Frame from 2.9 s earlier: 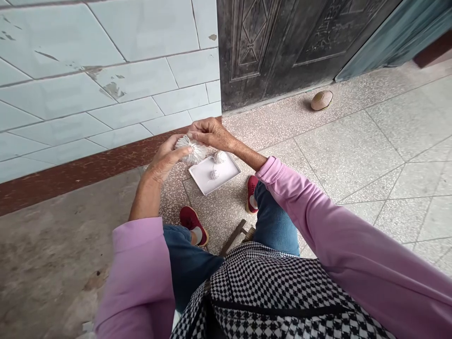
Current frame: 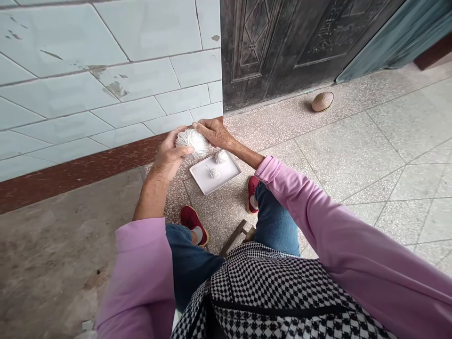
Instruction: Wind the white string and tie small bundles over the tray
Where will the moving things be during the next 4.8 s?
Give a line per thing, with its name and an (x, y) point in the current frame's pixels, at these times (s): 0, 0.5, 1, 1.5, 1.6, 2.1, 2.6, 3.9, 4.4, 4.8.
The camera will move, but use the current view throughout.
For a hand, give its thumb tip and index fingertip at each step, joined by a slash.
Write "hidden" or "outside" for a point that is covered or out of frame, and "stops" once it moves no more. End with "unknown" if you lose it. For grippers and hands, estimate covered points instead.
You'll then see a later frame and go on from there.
large white string ball: (192, 143) (197, 149) (180, 136) (182, 145) (190, 151) (198, 154) (194, 148) (194, 148) (197, 151) (178, 134)
small white string bundle: (215, 173) (215, 173) (215, 173) (215, 173) (215, 173) (218, 178) (218, 178) (214, 172) (213, 165) (213, 160)
left hand: (195, 146)/(188, 129) (205, 148)/(200, 144) (171, 125)/(180, 128) (193, 141)/(183, 138) (196, 144)/(191, 142) (198, 140)/(199, 148) (193, 139)/(194, 138) (198, 139)/(194, 139) (198, 146)/(198, 139) (160, 124)/(175, 122)
right hand: (181, 121)/(201, 134) (181, 124)/(203, 134) (191, 139)/(197, 147) (179, 143)/(197, 144) (177, 142)/(200, 140) (172, 137)/(198, 135) (175, 125)/(200, 129) (179, 130)/(199, 135) (181, 127)/(200, 130) (181, 132)/(194, 136)

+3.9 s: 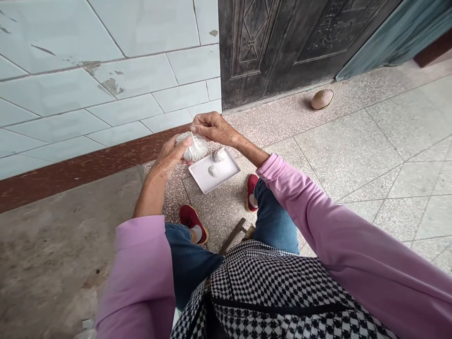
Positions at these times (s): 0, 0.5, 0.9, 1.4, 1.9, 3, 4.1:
large white string ball: (192, 147) (196, 149) (176, 132) (177, 137) (98, 132) hidden (183, 131)
small white string bundle: (213, 170) (212, 164) (212, 159) (207, 170) (216, 152) (231, 167) (225, 163)
left hand: (196, 137)/(192, 138) (196, 145)/(197, 137) (157, 122)/(173, 120) (174, 133)/(177, 130) (75, 125)/(86, 123) unknown
right hand: (177, 128)/(197, 133) (179, 125)/(198, 128) (179, 131)/(192, 134) (187, 145)/(186, 140) (209, 140)/(212, 142) (277, 136)/(275, 135) (189, 150)/(192, 141)

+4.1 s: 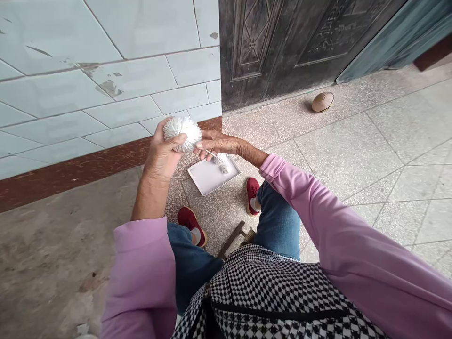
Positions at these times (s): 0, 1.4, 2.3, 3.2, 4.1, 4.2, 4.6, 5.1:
large white string ball: (182, 134) hidden (204, 146) (210, 147) (207, 151) (207, 151) (205, 153) (204, 147)
small white string bundle: (225, 166) (231, 177) stops
right hand: (189, 152)/(192, 144) (194, 152)/(199, 159) (193, 124)/(205, 131) (191, 123)/(208, 126) unknown

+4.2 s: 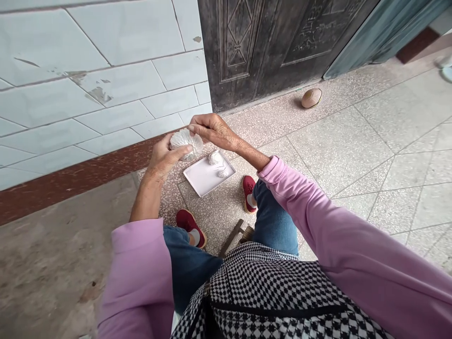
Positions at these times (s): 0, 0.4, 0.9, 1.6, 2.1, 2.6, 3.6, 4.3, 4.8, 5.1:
large white string ball: (199, 152) (198, 154) (196, 148) (167, 135) (189, 149) (190, 148) (170, 143) (185, 148) (164, 139) (142, 132)
right hand: (177, 127)/(193, 137) (179, 126)/(196, 136) (180, 125)/(197, 134) (175, 149)/(185, 156) (171, 130)/(193, 136) (174, 126)/(197, 131) (169, 133)/(188, 143) (168, 122)/(191, 131) (179, 140)/(189, 148) (175, 128)/(186, 141)

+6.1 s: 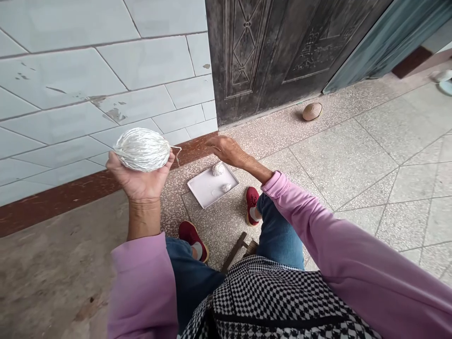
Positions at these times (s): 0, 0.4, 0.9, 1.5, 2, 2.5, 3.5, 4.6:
large white string ball: (143, 150) (148, 148) (142, 152) (108, 155) (146, 149) (143, 150) (120, 147) (80, 150)
left hand: (100, 142)/(134, 136) (106, 140)/(142, 136) (88, 150)/(134, 141) (37, 157)/(99, 141) (89, 148)/(136, 136) (103, 149)/(135, 144) (66, 147)/(112, 142) (22, 157)/(75, 145)
right hand: (206, 149)/(204, 153) (166, 157)/(180, 154) (187, 158)/(188, 162) (223, 141)/(225, 145) (162, 151)/(174, 150) (171, 145)/(188, 162) (232, 140)/(229, 141) (205, 149)/(217, 150)

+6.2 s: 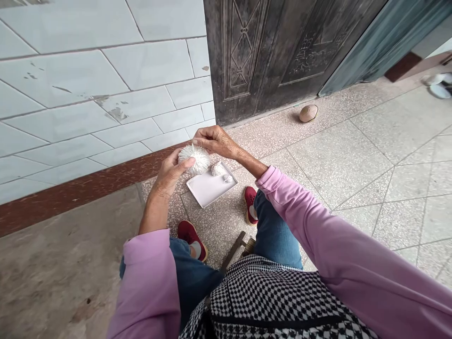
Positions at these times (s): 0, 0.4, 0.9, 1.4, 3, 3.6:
large white string ball: (194, 159) (192, 153) (171, 146) hidden (191, 153) (176, 150)
left hand: (195, 159)/(190, 152) (186, 156)/(190, 144) (175, 146)/(165, 141) unknown
right hand: (184, 140)/(199, 146) (188, 142)/(196, 145) (188, 159)/(190, 165) (181, 144)/(200, 146) (186, 139)/(200, 144) (177, 148)/(193, 154)

